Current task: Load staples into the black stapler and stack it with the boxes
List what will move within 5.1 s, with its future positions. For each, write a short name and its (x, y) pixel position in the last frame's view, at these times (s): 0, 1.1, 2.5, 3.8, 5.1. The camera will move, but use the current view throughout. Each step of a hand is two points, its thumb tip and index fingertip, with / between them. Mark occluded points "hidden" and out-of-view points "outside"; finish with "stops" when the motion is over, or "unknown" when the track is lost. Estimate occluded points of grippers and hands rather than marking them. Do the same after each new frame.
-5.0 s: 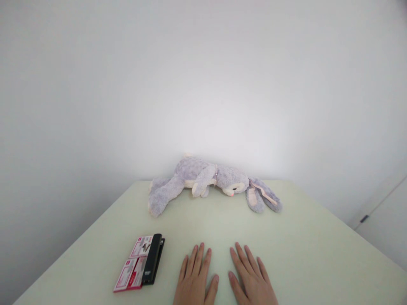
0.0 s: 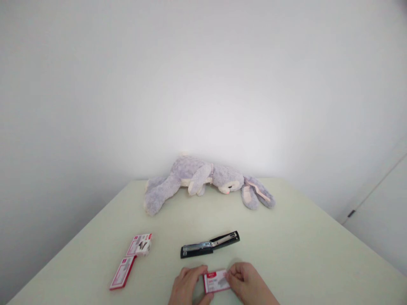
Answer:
black stapler: (211, 246) (211, 246) (216, 255) (214, 244) (208, 263)
red and white staple box with staples picture: (217, 281) (220, 274) (190, 269) stops
silver strip of staples: hidden (227, 275) (203, 261) hidden hidden
right hand: (223, 273)/(228, 283) (244, 279)/(234, 272) (211, 265)/(209, 261) (215, 246)/(216, 242) (206, 260)/(207, 254)

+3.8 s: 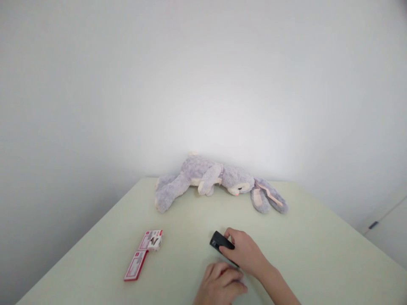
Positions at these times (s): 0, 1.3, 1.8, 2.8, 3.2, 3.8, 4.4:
black stapler: (224, 247) (217, 264) (218, 266) (218, 265) (218, 264) (219, 266) (237, 261)
red and white staple box with label: (135, 265) hidden (210, 275) (211, 281) (211, 281) (211, 281) hidden
red and white staple box with label: (146, 241) (146, 241) (146, 241) (196, 266) (209, 271) (209, 273) (228, 269)
small white staple remover box: (155, 240) (155, 240) (155, 240) (155, 240) (155, 240) (199, 244) (223, 244)
right hand: (226, 248)/(227, 244) (216, 262)/(216, 256) (217, 263)/(216, 267) (217, 263)/(216, 265) (221, 262)/(218, 258) (212, 293)/(218, 257) (240, 290)/(234, 256)

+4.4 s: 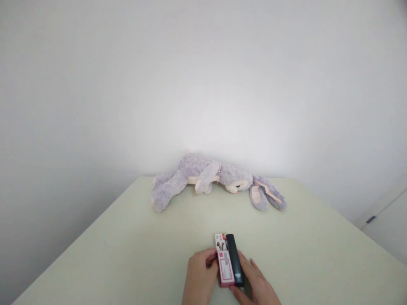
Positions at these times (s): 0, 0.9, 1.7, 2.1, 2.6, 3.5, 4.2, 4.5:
black stapler: (235, 259) (293, 248) (293, 248) (293, 248) (293, 248) (293, 248) (292, 248) (238, 254)
red and white staple box with label: (225, 268) (285, 256) (285, 256) (285, 256) (285, 256) (285, 256) (286, 256) (229, 261)
small white staple remover box: (221, 242) (272, 235) (272, 235) (272, 235) (272, 235) (272, 235) (273, 235) (227, 238)
left hand: (223, 260)/(230, 254) (211, 265)/(219, 257) (210, 273)/(215, 272) (214, 265)/(216, 283) (212, 264)/(215, 283) (213, 263)/(215, 284) (275, 244)/(280, 250) (222, 243)/(229, 256)
right hand: (238, 289)/(232, 254) (255, 300)/outside (212, 266)/(209, 247) (212, 270)/(207, 250) (213, 268)/(207, 251) (213, 264)/(206, 249) (299, 244)/(292, 243) (242, 254)/(236, 256)

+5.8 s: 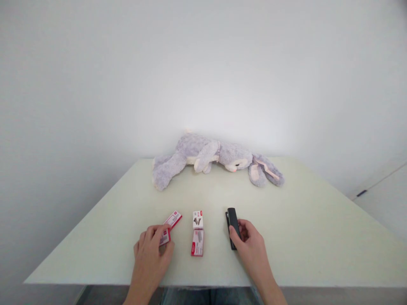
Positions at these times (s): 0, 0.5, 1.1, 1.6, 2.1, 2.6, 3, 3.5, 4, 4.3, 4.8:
black stapler: (233, 228) (233, 227) (210, 226) (222, 227) (223, 226) (223, 226) (223, 226) (223, 226) (223, 226) (223, 226) (214, 226)
red and white staple box with staples picture: (198, 242) (198, 241) (208, 252) (207, 249) (211, 249) (209, 248) (201, 250) (204, 251) (217, 249) stops
red and white staple box with label: (172, 220) (169, 205) stops
small white staple remover box: (198, 219) (197, 214) (193, 202) stops
silver strip of staples: hidden hidden hidden (209, 229) (209, 229) (204, 232) (204, 242) (205, 256) hidden hidden hidden
left hand: (168, 237)/(171, 224) (200, 240)/(203, 225) (210, 260)/(213, 238) (197, 259)/(204, 240) (203, 261)/(207, 244) (200, 260)/(203, 243) (199, 260)/(203, 241) (200, 262)/(201, 246) (198, 261)/(201, 245) (207, 262)/(210, 242) (213, 263)/(208, 234)
right hand: (232, 226)/(235, 224) (235, 231)/(237, 224) (205, 231)/(211, 222) (250, 212)/(243, 219) (219, 243)/(222, 255) (213, 231)/(212, 235) (199, 235)/(198, 236) (214, 256)/(209, 259) (229, 248)/(225, 244) (227, 247)/(226, 249) (222, 223)/(223, 219)

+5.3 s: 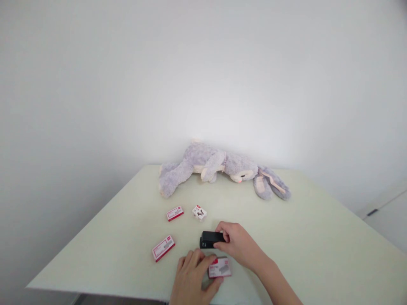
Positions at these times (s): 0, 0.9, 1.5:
black stapler: (213, 240) (219, 237) (225, 217)
red and white staple box with staples picture: (219, 268) (176, 239) (184, 241)
red and white staple box with label: (163, 247) (169, 234) (178, 236)
red and white staple box with label: (175, 213) (175, 214) (183, 222)
left hand: (216, 279)/(216, 260) (173, 239)/(171, 214) (184, 241)/(184, 223)
right hand: (219, 246)/(218, 239) (224, 242)/(225, 238) (226, 219)/(230, 220)

